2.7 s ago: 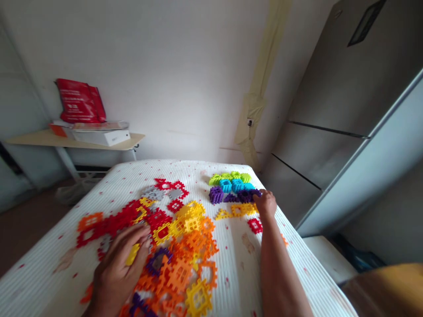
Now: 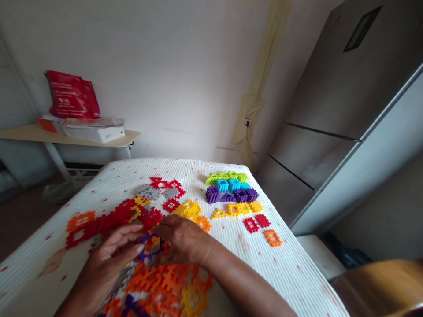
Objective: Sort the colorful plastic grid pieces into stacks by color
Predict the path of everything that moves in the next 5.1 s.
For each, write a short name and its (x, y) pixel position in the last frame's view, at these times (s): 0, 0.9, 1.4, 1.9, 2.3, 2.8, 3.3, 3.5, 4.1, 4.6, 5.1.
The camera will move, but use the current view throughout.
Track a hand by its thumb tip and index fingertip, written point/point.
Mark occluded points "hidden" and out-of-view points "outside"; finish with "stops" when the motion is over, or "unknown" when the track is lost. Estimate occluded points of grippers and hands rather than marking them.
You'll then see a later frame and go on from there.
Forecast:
purple square grid piece: (149, 247) (147, 231) (247, 184) (240, 193) (243, 194) hidden hidden hidden hidden hidden hidden
purple triangular grid piece: (133, 307) (133, 307) (133, 307) (133, 307) (133, 307) (133, 307) (133, 307) outside outside (140, 316) (147, 252)
left hand: (143, 241)/(139, 229) (139, 238)/(131, 229) (131, 235)/(125, 224) (132, 235)/(125, 225) (133, 235)/(126, 224) (135, 241)/(135, 238) (112, 309)/(136, 298) (118, 309)/(132, 303) (128, 311)/(142, 306) (128, 305)/(136, 306) (149, 259)/(137, 268)
right hand: (153, 262)/(149, 239) (148, 248)/(154, 230) (248, 187)/(251, 185) (243, 196)/(245, 195) (243, 197)/(244, 196) (242, 191)/(244, 191) (239, 185)/(241, 184) (237, 185)/(239, 184) (237, 185)/(237, 183) (236, 185)/(236, 184) (222, 190)/(221, 188)

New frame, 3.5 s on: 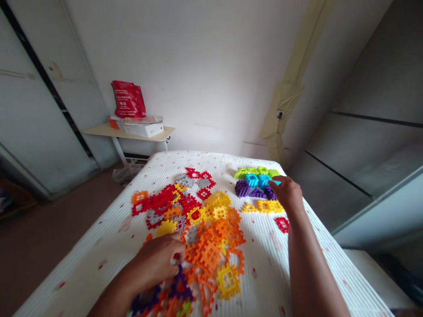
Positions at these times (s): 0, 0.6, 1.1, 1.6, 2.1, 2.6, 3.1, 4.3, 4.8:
purple triangular grid piece: (180, 286) (188, 288) (191, 278) (198, 228) (185, 211) (186, 221) (196, 219) (256, 183) (257, 189)
left hand: (169, 268)/(179, 267) (176, 272)/(185, 271) (175, 267)/(180, 270) (191, 235)/(182, 240) (184, 219)/(179, 213) (194, 227)/(188, 221) (188, 223)/(187, 223) (179, 213)/(176, 212) (180, 212)/(177, 213)
right hand: (270, 181)/(272, 179) (271, 180)/(270, 179) (270, 181)/(269, 179) (254, 184)/(253, 182) (202, 223)/(196, 222) (197, 218)/(194, 221) (202, 216)/(200, 216) (255, 191)/(250, 181) (261, 193)/(255, 186)

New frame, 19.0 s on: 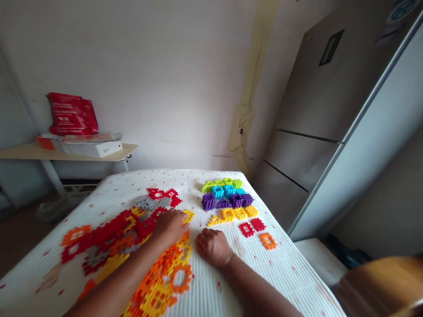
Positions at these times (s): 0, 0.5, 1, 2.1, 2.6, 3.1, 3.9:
solid yellow square piece: (188, 216) (189, 214) (174, 210) (167, 244) (174, 239) (184, 232) (254, 211)
left hand: (186, 223)/(186, 222) (191, 219)/(187, 214) (173, 214)/(169, 215) (167, 246)/(166, 245) (164, 247)/(167, 244) unknown
right hand: (199, 243)/(201, 247) (200, 242)/(202, 245) (202, 240)/(202, 245) (166, 265)/(174, 239) (168, 257)/(178, 232) (187, 243)/(190, 221) (254, 213)/(254, 207)

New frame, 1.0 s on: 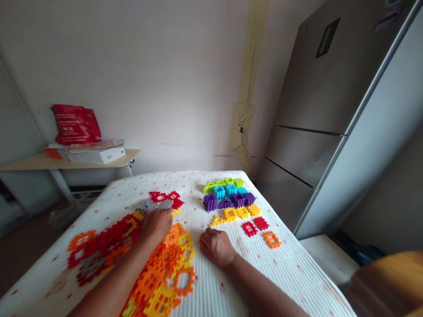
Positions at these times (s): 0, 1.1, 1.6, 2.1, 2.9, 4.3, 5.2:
solid yellow square piece: (174, 212) (167, 246) (174, 240) (182, 234) (255, 209) stops
solid yellow square piece: hidden (157, 219) (157, 219) (157, 219) (157, 219) (162, 214) (184, 251)
left hand: (174, 216)/(170, 217) (167, 248)/(167, 247) (164, 249)/(168, 246) unknown
right hand: (204, 240)/(204, 246) (167, 267)/(174, 241) (168, 260)/(178, 234) (187, 245)/(189, 222) (256, 211)/(256, 206) (252, 207)/(252, 204) (185, 267)/(183, 242)

